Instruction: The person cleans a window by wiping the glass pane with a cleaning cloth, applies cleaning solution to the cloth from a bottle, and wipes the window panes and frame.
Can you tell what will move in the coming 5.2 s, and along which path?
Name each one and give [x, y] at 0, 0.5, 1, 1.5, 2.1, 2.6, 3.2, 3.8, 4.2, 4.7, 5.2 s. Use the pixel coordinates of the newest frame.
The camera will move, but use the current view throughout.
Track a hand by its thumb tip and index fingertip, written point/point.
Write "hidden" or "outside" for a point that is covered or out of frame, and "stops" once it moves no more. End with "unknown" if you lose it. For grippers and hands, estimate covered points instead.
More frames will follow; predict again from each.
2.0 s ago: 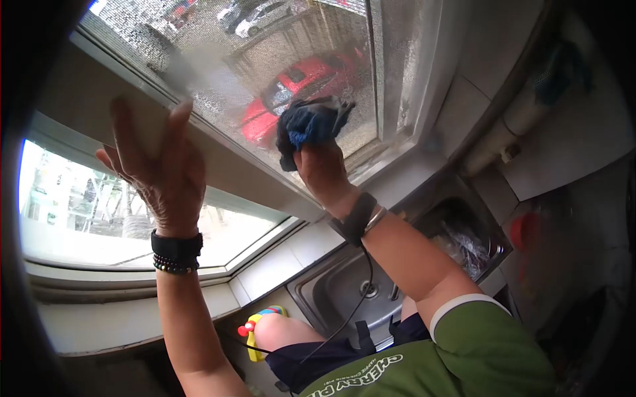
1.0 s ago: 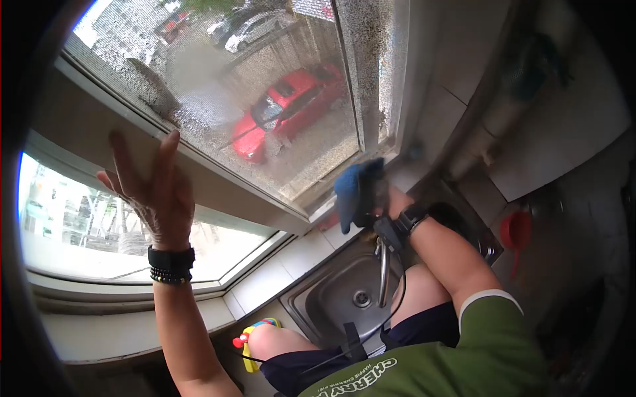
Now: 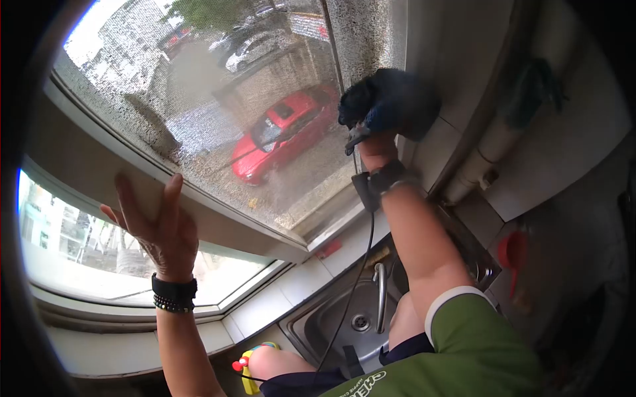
dark blue cleaning cloth: [390, 104] [376, 179] [393, 114] [389, 46] [373, 64] [324, 142] [300, 190] [274, 204] [177, 85] [237, 127] [288, 203]
left hand: [176, 205]/[177, 176] [168, 203]/[171, 177] [173, 204]/[172, 175] [169, 204]/[177, 174] [177, 207]/[181, 178] [177, 209]/[181, 181] [185, 208]/[190, 183] [187, 205]/[187, 178] [186, 198]/[168, 172] [180, 205]/[157, 172] [188, 205]/[174, 173]
right hand: [357, 106]/[358, 102] [364, 166]/[362, 163] [378, 90]/[379, 95] [361, 27]/[367, 26] [371, 38]/[370, 43] [290, 136]/[293, 126] [263, 179]/[275, 180] [241, 208]/[238, 208] [148, 157]/[146, 135] [211, 161]/[210, 152] [257, 201]/[249, 187]

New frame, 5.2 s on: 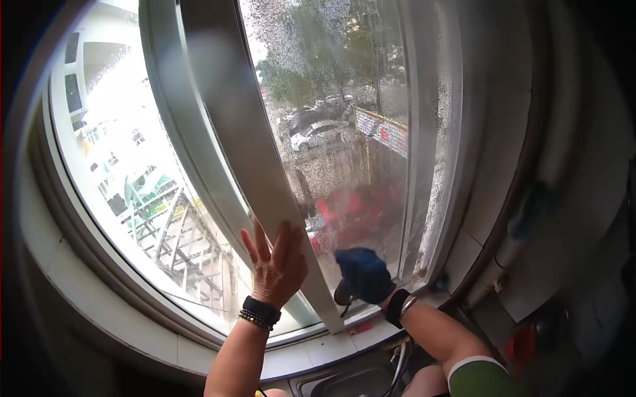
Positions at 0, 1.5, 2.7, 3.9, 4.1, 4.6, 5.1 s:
dark blue cleaning cloth: [364, 275] hidden [449, 16] hidden hidden hidden hidden

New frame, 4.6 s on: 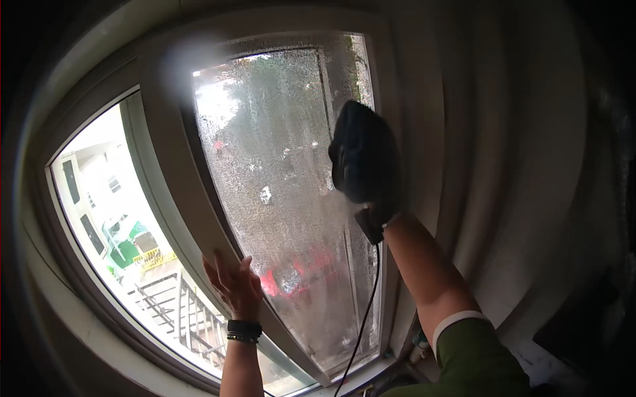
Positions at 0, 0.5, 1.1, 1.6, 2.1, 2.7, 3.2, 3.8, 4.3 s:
dark blue cleaning cloth: [364, 153] [322, 82] [234, 118] [280, 249] [253, 192] [311, 219] [312, 330] [314, 326] [366, 203]
left hand: [242, 271]/[247, 258] [248, 274]/[248, 260] [245, 275]/[248, 262] [247, 270]/[247, 261] [244, 268]/[238, 253] [248, 262]/[252, 253] [252, 259]/[253, 251] [249, 262]/[255, 252] [247, 266]/[251, 254]
right hand: [350, 155]/[354, 129] [297, 92]/[307, 70] [228, 122]/[238, 98] [262, 255]/[251, 230] [241, 187]/[243, 179] [283, 227]/[292, 220] [295, 326]/[297, 326] [296, 324]/[298, 322] [360, 195]/[363, 197]

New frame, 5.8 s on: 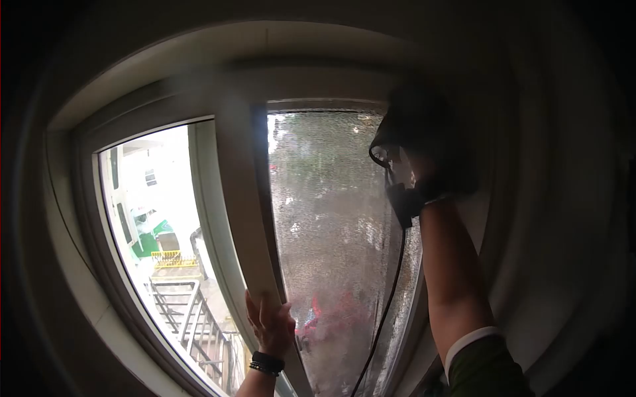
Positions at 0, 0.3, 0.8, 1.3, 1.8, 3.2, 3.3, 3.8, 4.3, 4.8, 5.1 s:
dark blue cleaning cloth: [422, 124] [338, 120] [263, 177] [214, 184] [224, 183] [218, 186] [218, 185] [207, 185] [122, 166] [77, 196] [70, 204]
left hand: [285, 316]/[288, 306] [288, 315]/[287, 305] [291, 314]/[289, 306] [133, 300]/[127, 285] [74, 92]/[82, 92] outside outside/[253, 389] [100, 287]/[103, 274] [90, 297]/[87, 295] stops
right hand: [396, 144]/[397, 145] [318, 123]/[322, 121] [282, 165]/[284, 159] [216, 166]/[214, 152] [232, 166]/[222, 145] [206, 188]/[213, 153] [203, 187]/[210, 153] [179, 170]/[184, 136] [109, 152]/[108, 125] [71, 197]/[65, 178] [57, 198]/[60, 175]

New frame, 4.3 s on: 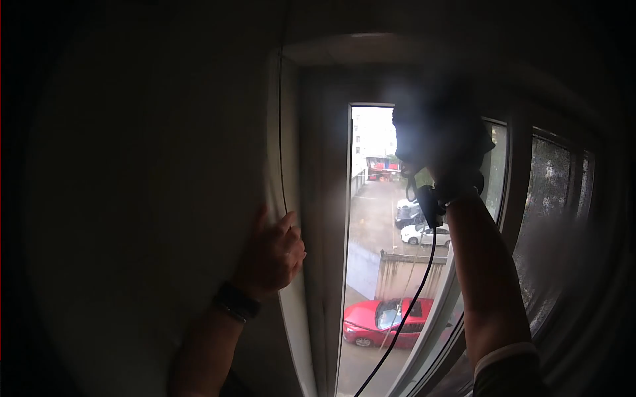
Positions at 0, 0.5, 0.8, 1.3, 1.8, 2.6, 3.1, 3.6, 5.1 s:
dark blue cleaning cloth: [439, 129] [334, 135] [320, 141] [300, 182] [303, 137] [298, 94] [513, 130] [321, 135] [440, 317]
right hand: [419, 109]/[422, 84] [320, 135]/[312, 111] [296, 128]/[300, 105] [292, 173]/[299, 141] [277, 128]/[277, 94] [285, 82]/[291, 68] [478, 100]/[486, 90] [318, 118]/[325, 99] [419, 309]/[425, 300]

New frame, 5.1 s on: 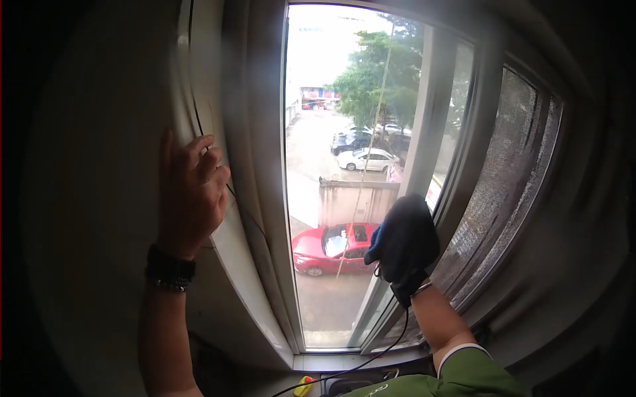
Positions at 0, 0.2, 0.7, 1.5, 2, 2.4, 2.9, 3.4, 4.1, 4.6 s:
dark blue cleaning cloth: [405, 238] [419, 186] [320, 260] [249, 150] [314, 286] [231, 261] [245, 247] [289, 301] [315, 288] [407, 322]
left hand: [215, 178]/[218, 176] [213, 180]/[219, 176] [214, 182]/[218, 179] [213, 186]/[224, 164] [212, 180]/[249, 156] [220, 177]/[239, 145] [206, 144]/[226, 117] [210, 158]/[237, 125] [234, 145]/[253, 114] [239, 158]/[250, 121]
right hand: [380, 230]/[385, 219] [387, 182]/[394, 170] [316, 250]/[312, 232] [250, 141]/[251, 104] [299, 294]/[288, 272] [215, 271]/[208, 233] [231, 251]/[226, 214] [274, 296]/[272, 296] [304, 289]/[289, 279] [395, 320]/[396, 308]

